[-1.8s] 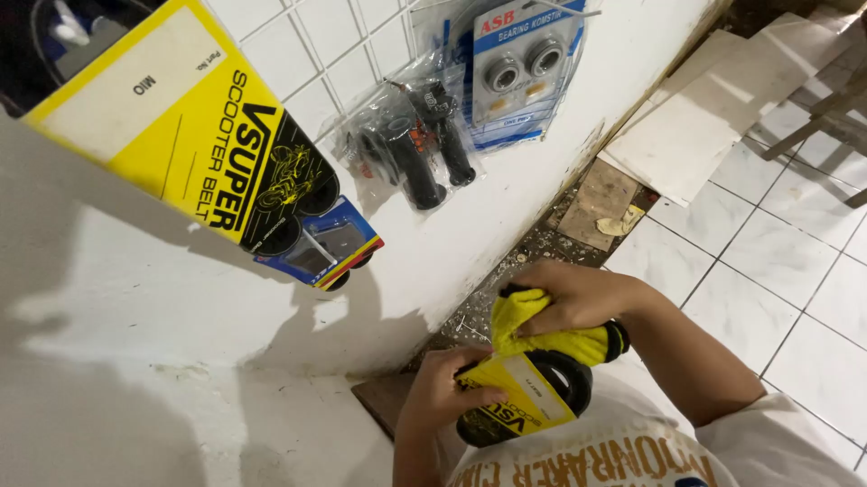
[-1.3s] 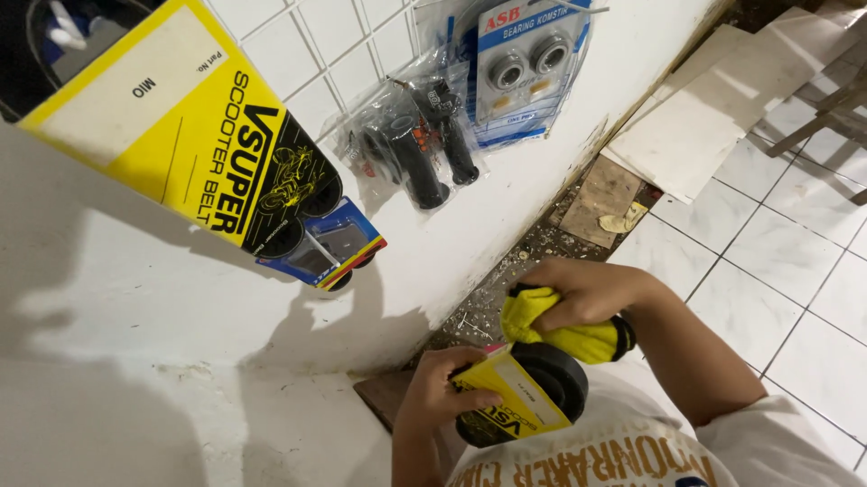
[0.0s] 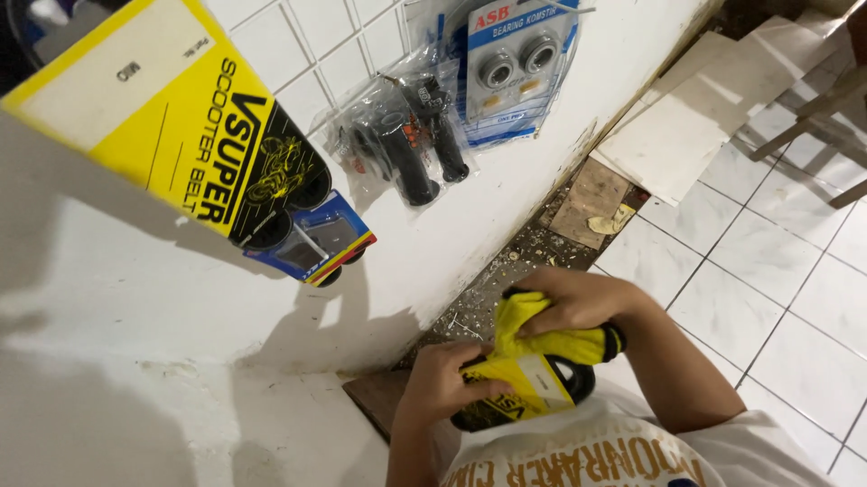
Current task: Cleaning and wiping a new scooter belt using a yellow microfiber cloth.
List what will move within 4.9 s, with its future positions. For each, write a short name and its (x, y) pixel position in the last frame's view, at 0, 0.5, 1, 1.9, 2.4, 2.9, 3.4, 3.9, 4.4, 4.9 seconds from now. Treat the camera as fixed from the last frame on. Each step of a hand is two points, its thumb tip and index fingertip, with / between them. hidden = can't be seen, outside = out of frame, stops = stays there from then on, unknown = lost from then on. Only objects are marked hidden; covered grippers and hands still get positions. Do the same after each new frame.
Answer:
black scooter belt in yellow sleeve: (523, 388) (526, 386) (500, 345) (543, 399) (484, 338) (475, 326) (460, 311) (460, 314) (489, 337) (493, 342)
yellow microfiber cloth: (553, 333) (555, 333) (563, 295) (544, 353) (545, 291) (523, 298) (513, 349) (514, 335) (551, 294) (549, 290)
left hand: (510, 389)/(494, 354) (512, 382)/(496, 350) (482, 347)/(473, 329) (527, 392)/(514, 360) (462, 337)/(462, 331) (454, 326)/(461, 310) (437, 316)/(450, 303) (436, 319)/(450, 305) (470, 337)/(476, 319) (473, 339)/(475, 316)
right hand: (523, 337)/(506, 325) (525, 336)/(506, 320) (554, 282)/(548, 259) (511, 357)/(497, 350) (536, 284)/(526, 260) (515, 291)/(519, 262) (503, 348)/(496, 324) (510, 332)/(504, 311) (541, 282)/(542, 266) (540, 276)/(546, 268)

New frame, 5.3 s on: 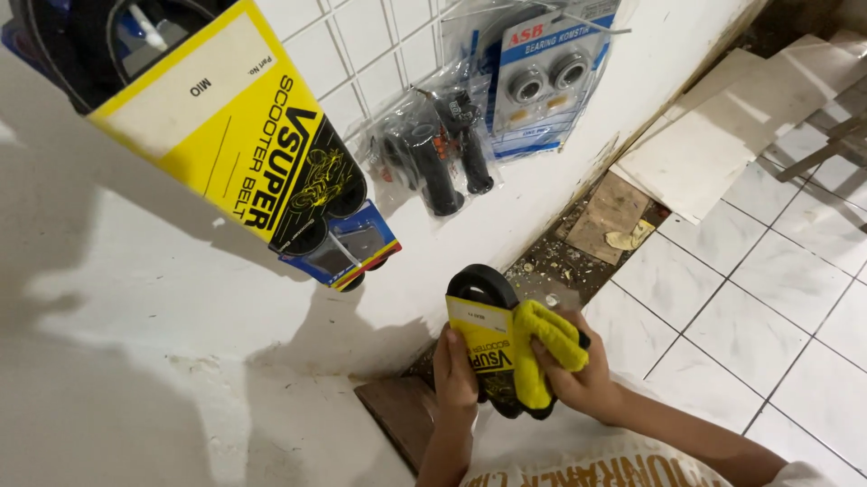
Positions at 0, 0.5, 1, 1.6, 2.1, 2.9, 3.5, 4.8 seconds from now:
black scooter belt in yellow sleeve: (488, 338) (484, 336) (486, 338) (560, 418) (531, 395) (549, 408) (544, 406) (548, 412)
yellow microfiber cloth: (545, 346) (558, 340) (545, 341) (547, 382) (578, 354) (544, 373) (541, 375) (554, 375)
left hand: (450, 333)/(472, 322) (445, 333)/(463, 319) (456, 331)/(471, 323) (538, 397)/(522, 374) (519, 385)/(497, 360) (537, 398)/(505, 369) (526, 397)/(499, 369) (537, 400)/(497, 374)
right hand: (537, 343)/(537, 326) (556, 333)/(556, 314) (551, 340)/(550, 314) (519, 387)/(504, 373) (546, 354)/(524, 329) (517, 373)/(505, 352) (514, 377)/(500, 354) (529, 371)/(512, 345)

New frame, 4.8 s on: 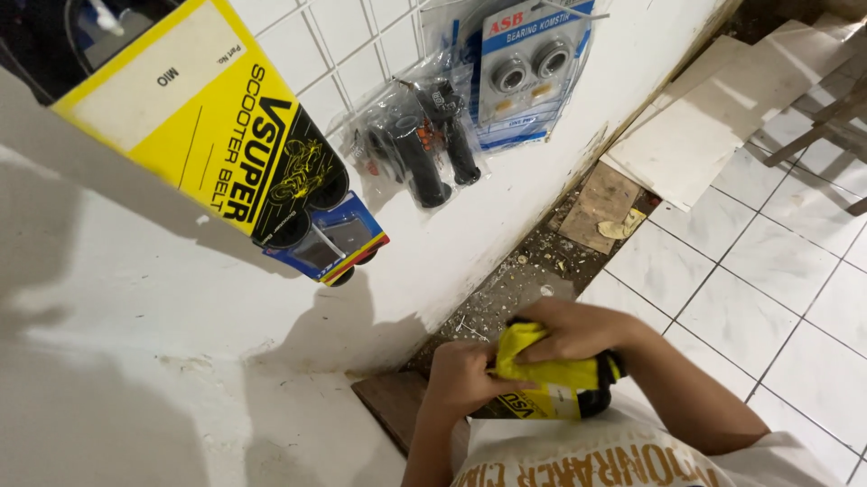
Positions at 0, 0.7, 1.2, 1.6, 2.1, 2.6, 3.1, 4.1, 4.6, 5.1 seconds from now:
black scooter belt in yellow sleeve: (543, 400) (463, 333) (489, 352) (493, 363) (543, 402) (521, 389) (543, 407) (536, 403) (533, 398) (504, 360)
yellow microfiber cloth: (549, 364) (532, 340) (548, 307) (552, 307) (548, 349) (588, 340) (539, 357) (537, 357) (545, 355) (554, 310)
left hand: (532, 389)/(492, 365) (433, 325)/(445, 330) (455, 337)/(470, 336) (465, 342)/(471, 343) (523, 382)/(516, 368) (504, 370)/(492, 360) (529, 391)/(509, 364) (526, 388)/(504, 358) (522, 385)/(497, 363) (482, 341)/(471, 340)
right hand: (523, 360)/(506, 335) (525, 342)/(520, 321) (535, 295)/(529, 276) (535, 302)/(522, 279) (516, 345)/(507, 337) (555, 337)/(531, 314) (509, 360)/(500, 351) (508, 358)/(497, 347) (515, 356)/(500, 339) (535, 304)/(522, 270)

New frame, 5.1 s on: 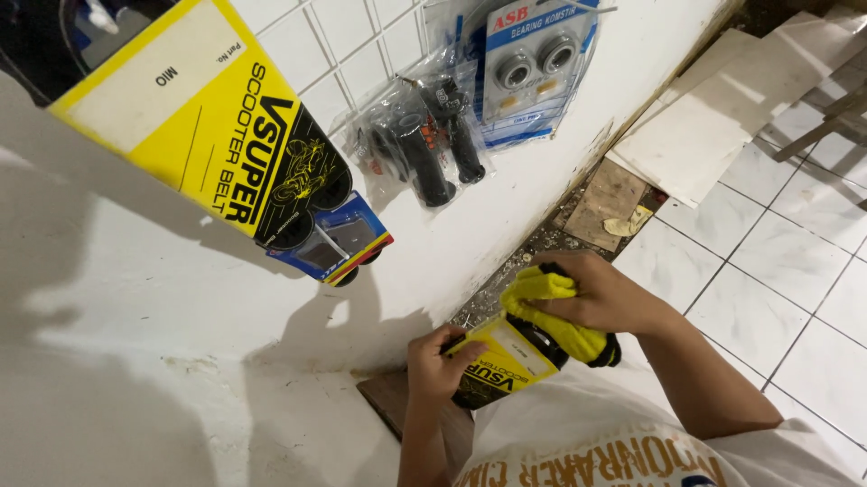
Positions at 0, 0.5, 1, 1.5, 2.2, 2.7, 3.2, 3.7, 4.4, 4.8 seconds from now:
black scooter belt in yellow sleeve: (507, 361) (482, 332) (477, 339) (517, 374) (521, 374) (518, 363) (491, 342) (494, 338) (469, 318) (501, 330)
yellow microfiber cloth: (557, 313) (522, 305) (502, 336) (549, 294) (559, 297) (582, 300) (555, 332) (549, 304) (533, 327) (549, 286)
left hand: (484, 342)/(473, 341) (449, 319)/(484, 316) (449, 319)/(479, 317) (490, 344)/(505, 344) (495, 343)/(510, 345) (486, 331)/(508, 333) (465, 323)/(490, 324) (466, 324)/(491, 317) (456, 331)/(464, 311) (490, 342)/(488, 312)
right hand: (537, 306)/(524, 272) (504, 299)/(508, 273) (484, 336)/(486, 311) (522, 276)/(509, 264) (542, 293)/(531, 283) (574, 295)/(559, 259) (550, 341)/(542, 310) (542, 300)/(538, 271) (523, 322)/(516, 306) (539, 265)/(535, 253)

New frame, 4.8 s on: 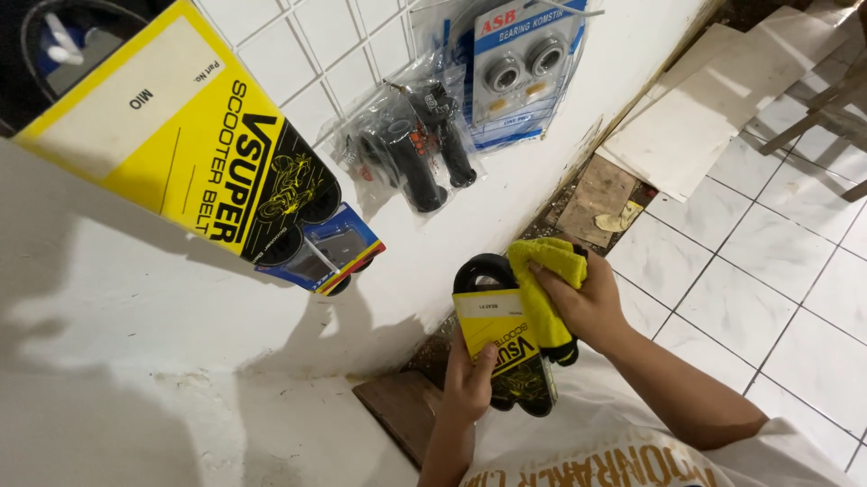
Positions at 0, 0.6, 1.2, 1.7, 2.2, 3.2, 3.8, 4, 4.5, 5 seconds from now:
black scooter belt in yellow sleeve: (499, 333) (494, 331) (485, 331) (467, 321) (451, 316) (460, 320) (456, 319) (450, 318) (483, 330) (505, 359)
yellow microfiber cloth: (546, 288) (547, 296) (536, 296) (528, 329) (523, 358) (521, 336) (522, 348) (523, 368) (548, 305) (567, 308)
left hand: (487, 345)/(484, 315) (484, 339)/(482, 312) (472, 339)/(474, 316) (457, 332)/(461, 312) (438, 325)/(443, 307) (446, 329)/(446, 314) (440, 330)/(443, 313) (435, 328)/(439, 311) (459, 328)/(458, 305) (483, 345)/(478, 321)
right hand: (536, 267)/(532, 255) (537, 280)/(534, 263) (525, 284)/(524, 268) (515, 324)/(511, 304) (514, 353)/(508, 332) (510, 331)/(508, 314) (514, 344)/(511, 325) (514, 360)/(513, 339) (539, 292)/(537, 279) (554, 303)/(541, 278)

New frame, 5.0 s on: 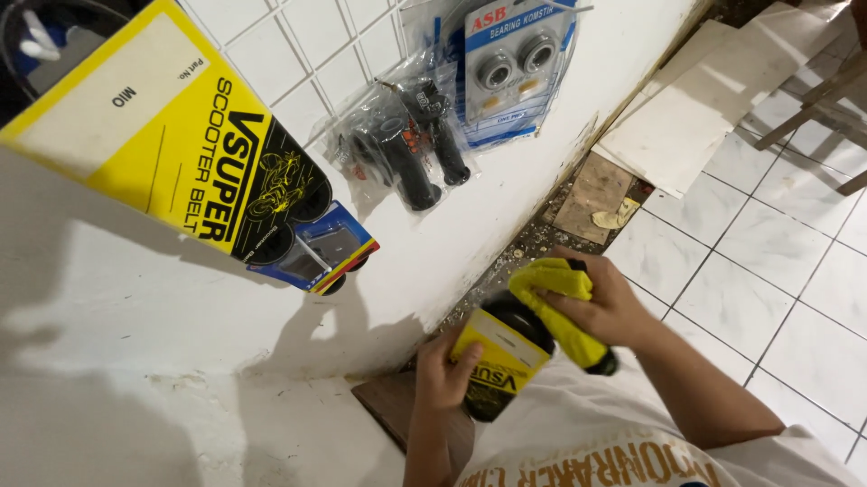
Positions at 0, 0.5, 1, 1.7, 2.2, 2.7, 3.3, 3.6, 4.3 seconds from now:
black scooter belt in yellow sleeve: (501, 357) (545, 389) (550, 397) (550, 399) (534, 384) (521, 374) (514, 359) (508, 332) (489, 309)
yellow microfiber cloth: (561, 304) (577, 343) (557, 353) (559, 352) (569, 347) (566, 333) (558, 313) (527, 279) (529, 272)
left hand: (479, 343)/(474, 319) (532, 376)/(512, 351) (537, 387)/(513, 361) (535, 382)/(517, 356) (525, 383)/(483, 330) (518, 374)/(470, 317) (505, 351)/(478, 327) (484, 330)/(475, 332) (487, 339)/(476, 306)
right hand: (548, 300)/(535, 275) (543, 339)/(524, 324) (528, 361)/(508, 345) (527, 357)/(505, 336) (537, 353)/(515, 329) (540, 339)/(520, 316) (543, 317)/(527, 289) (548, 292)/(526, 257) (528, 279)/(530, 240)

